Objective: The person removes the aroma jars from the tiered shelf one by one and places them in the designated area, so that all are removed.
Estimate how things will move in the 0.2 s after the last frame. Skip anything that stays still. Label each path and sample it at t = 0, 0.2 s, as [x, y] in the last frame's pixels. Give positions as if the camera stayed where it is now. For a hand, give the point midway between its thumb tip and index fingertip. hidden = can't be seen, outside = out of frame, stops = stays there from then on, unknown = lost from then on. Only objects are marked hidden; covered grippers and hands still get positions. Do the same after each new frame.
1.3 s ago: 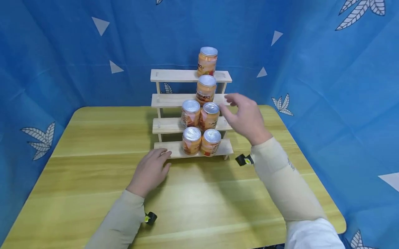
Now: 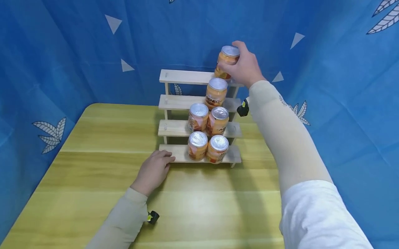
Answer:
orange can-shaped aroma jar: [227, 62] [243, 63]
right hand: [226, 54] [243, 55]

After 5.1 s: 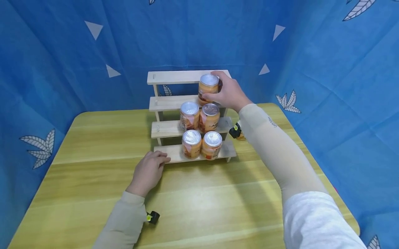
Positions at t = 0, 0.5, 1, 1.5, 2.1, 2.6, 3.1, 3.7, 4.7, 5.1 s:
orange can-shaped aroma jar: [208, 89] [216, 88] [232, 92] [246, 93] [259, 99] [264, 107] [265, 116] [263, 126] [261, 131] [262, 132]
right hand: [208, 85] [215, 83] [232, 86] [247, 87] [260, 93] [265, 100] [265, 111] [263, 121] [261, 124] [261, 116]

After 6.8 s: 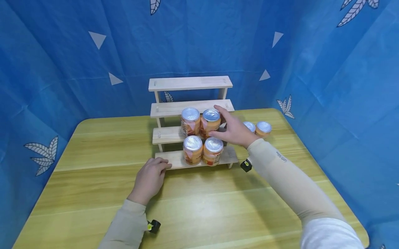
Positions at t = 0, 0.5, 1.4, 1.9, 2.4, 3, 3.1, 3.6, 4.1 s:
orange can-shaped aroma jar: [210, 123] [210, 123] [219, 118] [228, 114] [240, 114] [259, 113] [262, 113] [272, 113] [281, 114]
right hand: [212, 120] [211, 120] [219, 116] [229, 112] [241, 111] [260, 109] [263, 109] [272, 110] [282, 110]

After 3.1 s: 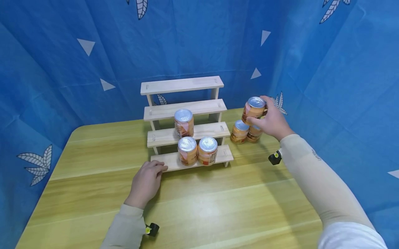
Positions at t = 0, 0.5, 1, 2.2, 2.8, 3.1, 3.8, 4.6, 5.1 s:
orange can-shaped aroma jar: [254, 111] [264, 110] [273, 110] [275, 123] [272, 127] [272, 127] [266, 127] stops
right hand: [254, 107] [263, 107] [273, 106] [273, 121] [272, 124] [271, 125] [265, 113] [219, 114] [195, 117]

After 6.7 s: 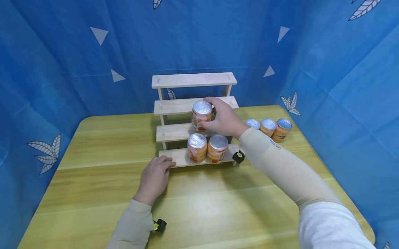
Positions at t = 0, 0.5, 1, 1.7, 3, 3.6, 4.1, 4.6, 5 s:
orange can-shaped aroma jar: [201, 116] [219, 115] [236, 116] [256, 123] [257, 143] stops
right hand: [202, 112] [219, 111] [236, 110] [255, 118] [255, 139] [255, 136] [250, 131] [228, 140] [220, 144]

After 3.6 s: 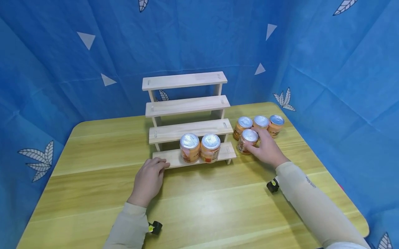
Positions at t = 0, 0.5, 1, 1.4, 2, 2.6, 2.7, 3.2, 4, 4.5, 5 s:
orange can-shaped aroma jar: [210, 148] [210, 148] [210, 148] [210, 148] [212, 147] [230, 139] [233, 137] [256, 127] [275, 129] [269, 138] [266, 141]
right hand: [248, 134] [242, 130] [220, 139] [212, 144] [213, 144] [230, 135] [233, 134] [256, 123] [275, 124] [270, 133] [266, 134]

